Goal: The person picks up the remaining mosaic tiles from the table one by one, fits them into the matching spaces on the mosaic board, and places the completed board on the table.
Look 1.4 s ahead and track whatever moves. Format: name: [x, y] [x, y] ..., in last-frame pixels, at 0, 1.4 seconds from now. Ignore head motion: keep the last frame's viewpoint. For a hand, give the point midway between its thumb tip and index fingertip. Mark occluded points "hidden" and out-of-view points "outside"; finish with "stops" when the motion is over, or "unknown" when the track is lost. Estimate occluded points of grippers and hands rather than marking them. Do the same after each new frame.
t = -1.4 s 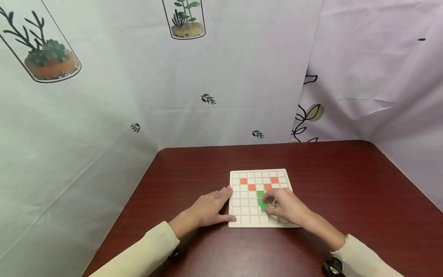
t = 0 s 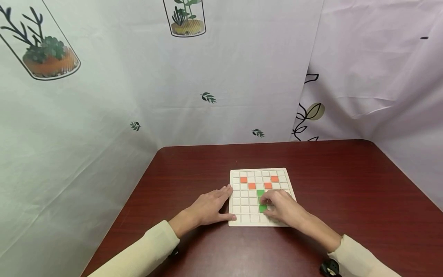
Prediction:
right hand: [261, 211] [280, 179]

